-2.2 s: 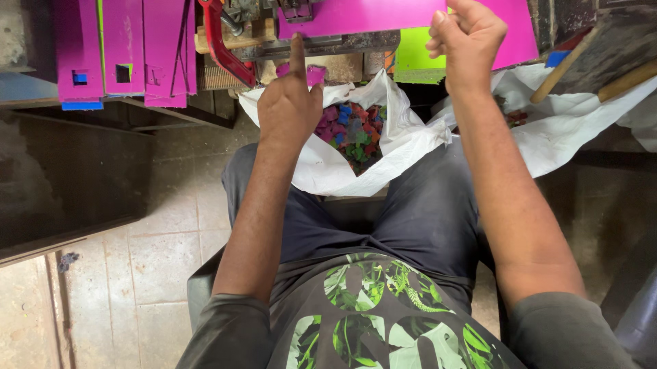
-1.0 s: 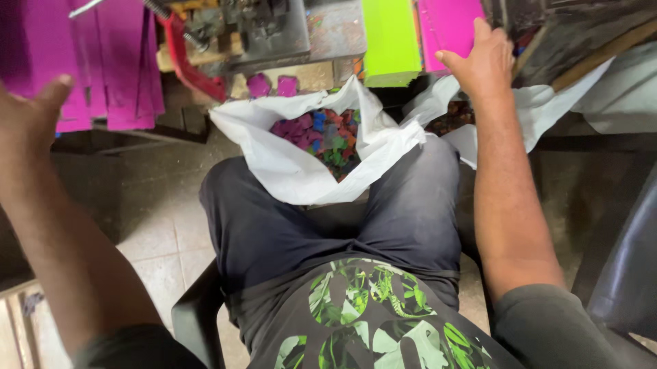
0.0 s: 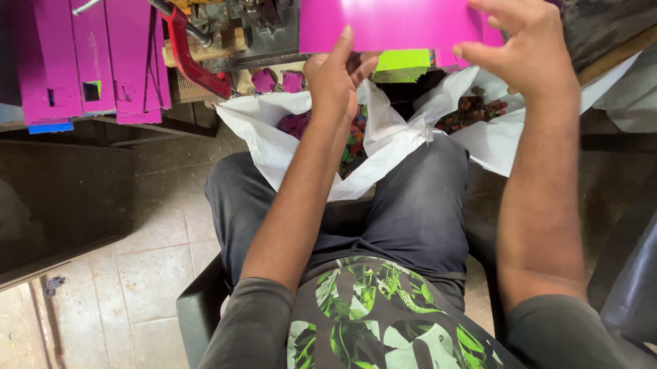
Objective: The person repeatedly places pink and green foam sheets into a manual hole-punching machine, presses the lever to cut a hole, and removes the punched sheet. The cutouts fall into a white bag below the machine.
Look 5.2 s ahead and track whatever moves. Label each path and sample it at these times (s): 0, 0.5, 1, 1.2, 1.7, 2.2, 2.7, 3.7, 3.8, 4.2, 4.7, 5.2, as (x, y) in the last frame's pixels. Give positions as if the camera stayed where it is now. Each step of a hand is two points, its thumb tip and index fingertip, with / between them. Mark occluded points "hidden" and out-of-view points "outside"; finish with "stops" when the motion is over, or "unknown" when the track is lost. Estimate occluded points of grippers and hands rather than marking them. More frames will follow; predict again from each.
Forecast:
pink foam sheet: (395, 23) (369, 16) (333, 18) (332, 21) (334, 23) (333, 22) (334, 20) (340, 16) (336, 14) (389, 68) (224, 193) (45, 59)
pink foam sheet: hidden hidden hidden hidden hidden hidden hidden hidden hidden hidden (454, 0) (464, 10)
left hand: (345, 26)/(360, 35) (328, 74)/(302, 33) (298, 86)/(266, 43) (289, 91)/(259, 42) (289, 93)/(261, 42) (293, 92)/(261, 42) (289, 92)/(263, 44) (287, 87)/(263, 50) (288, 88)/(264, 47) (328, 132)/(290, 83) (210, 244)/(181, 193) (76, 87)/(31, 91)
right hand: (461, 52)/(465, 10) (434, 21)/(442, 21) (401, 24)/(409, 11) (390, 27)/(401, 5) (393, 29)/(402, 5) (394, 28)/(402, 4) (391, 27)/(397, 5) (397, 19)/(399, 3) (400, 18)/(402, 3) (448, 35)/(445, 16) (437, 35)/outside (454, 52)/(477, 30)

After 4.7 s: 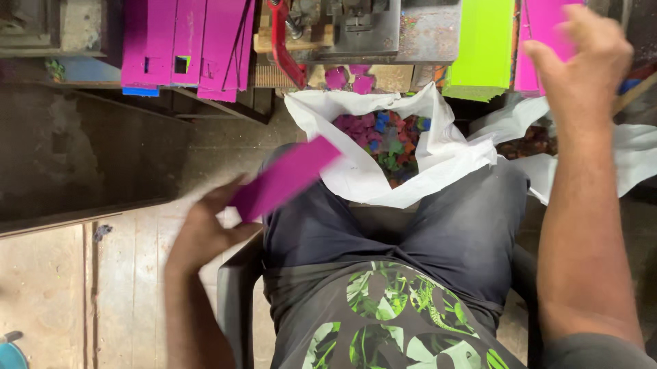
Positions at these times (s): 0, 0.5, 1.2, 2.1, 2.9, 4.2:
pink foam sheet: (285, 177) (162, 33) (173, 37) stops
pink foam sheet: (549, 26) (554, 36) (485, 55) (457, 34) (420, 36) (422, 38)
left hand: (261, 222)/(245, 170) (176, 62)/(142, 60) (447, 51)/(454, 67) (384, 90)/(374, 44) (353, 93)/(338, 47) (352, 94)/(337, 50)
right hand: (523, 59)/(552, 21) (533, 79)/(564, 59) (536, 99)/(553, 47) (511, 48)/(520, 40) (467, 49)/(492, 29) (484, 37)/(483, 32)

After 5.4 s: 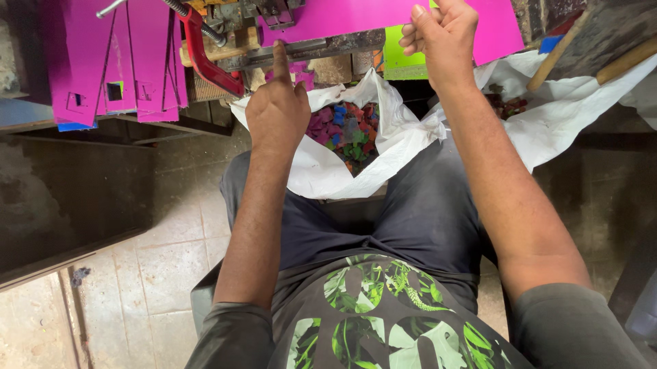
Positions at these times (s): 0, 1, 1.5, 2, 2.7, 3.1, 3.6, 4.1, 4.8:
pink foam sheet: (346, 17) (289, 153) (130, 47) (142, 55) stops
pink foam sheet: hidden (484, 6) (473, 0) (520, 2) (390, 13) (363, 12) (343, 17) stops
left hand: (299, 86)/(271, 42) (284, 206)/(254, 142) (171, 71)/(100, 35) (321, 132)/(321, 143) (357, 23)/(375, 33) (328, 71)/(304, 26) (313, 78)/(285, 31) stops
right hand: (419, 7)/outside (414, 45)/(411, 27) (467, 42)/(494, 20) (514, 29)/(521, 2) (461, 24)/outside (431, 17)/(439, 18) (409, 19)/(424, 26) (411, 20)/(429, 31) (412, 17)/(418, 19)

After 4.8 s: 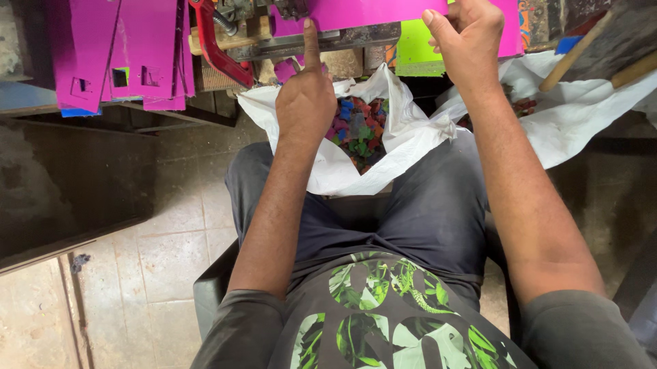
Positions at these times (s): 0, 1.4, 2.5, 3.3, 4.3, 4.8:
pink foam sheet: (359, 12) (361, 13) (127, 42) (143, 46) stops
green foam sheet: (416, 43) (416, 43) (416, 43) (465, 21) (404, 8) (347, 7)
left hand: (327, 76)/(299, 25) (331, 75)/(305, 22) (142, 58)/(102, 44) (284, 119)/(269, 114) (391, 42)/(383, 0) (359, 65)/(338, 22)
right hand: (430, 14)/(436, 16) (448, 2)/(448, 7) (414, 74)/(452, 35) (446, 48)/(470, 6) (470, 20)/(473, 0) (426, 16)/(439, 20)

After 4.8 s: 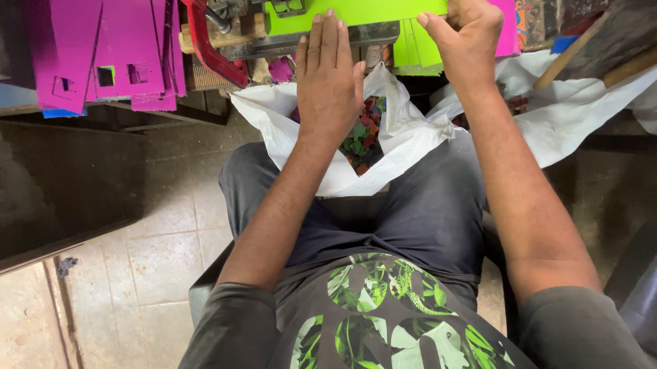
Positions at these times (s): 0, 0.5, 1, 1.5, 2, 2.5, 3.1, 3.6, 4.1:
green foam sheet: (357, 11) (360, 12) (359, 14) (360, 12) (359, 12) (362, 12) (418, 52) (150, 117) (125, 51)
green foam sheet: (427, 47) (427, 47) (427, 47) (427, 47) (427, 47) (427, 47) (431, 27) (434, 15) (444, 17)
left hand: (359, 67)/(338, 23) (359, 68)/(339, 22) (359, 70)/(340, 23) (359, 69)/(339, 21) (362, 72)/(340, 23) (364, 73)/(340, 24) (368, 124)/(345, 59) (162, 181)/(125, 151) (246, 123)/(239, 129)
right hand: (427, 17)/(440, 22) (426, 16)/(436, 28) (434, 17)/(432, 19) outside (439, 3)/outside outside (491, 25)/(481, 9) (412, 59)/(450, 17) (444, 45)/(466, 10)

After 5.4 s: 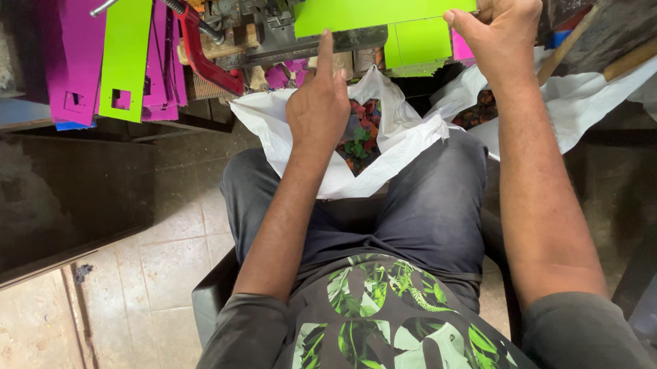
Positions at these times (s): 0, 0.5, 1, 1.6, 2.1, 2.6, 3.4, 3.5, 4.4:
green foam sheet: (385, 12) (349, 17) (345, 21) (348, 20) (345, 21) (345, 21) (344, 21) (346, 22) (126, 140)
left hand: (343, 75)/(320, 31) (316, 78)/(287, 36) (310, 81)/(279, 40) (311, 81)/(282, 39) (309, 83)/(280, 40) (310, 82)/(281, 39) (309, 82)/(282, 39) (314, 83)/(287, 42) (140, 175)/(117, 150)
right hand: (456, 15)/(459, 15) (417, 18)/(439, 30) (409, 21)/(432, 35) (415, 21)/(432, 34) (419, 9)/(420, 20) (422, 8)/(414, 12) (421, 5)/(419, 12) (432, 3)/(433, 9) (413, 48)/(446, 2)

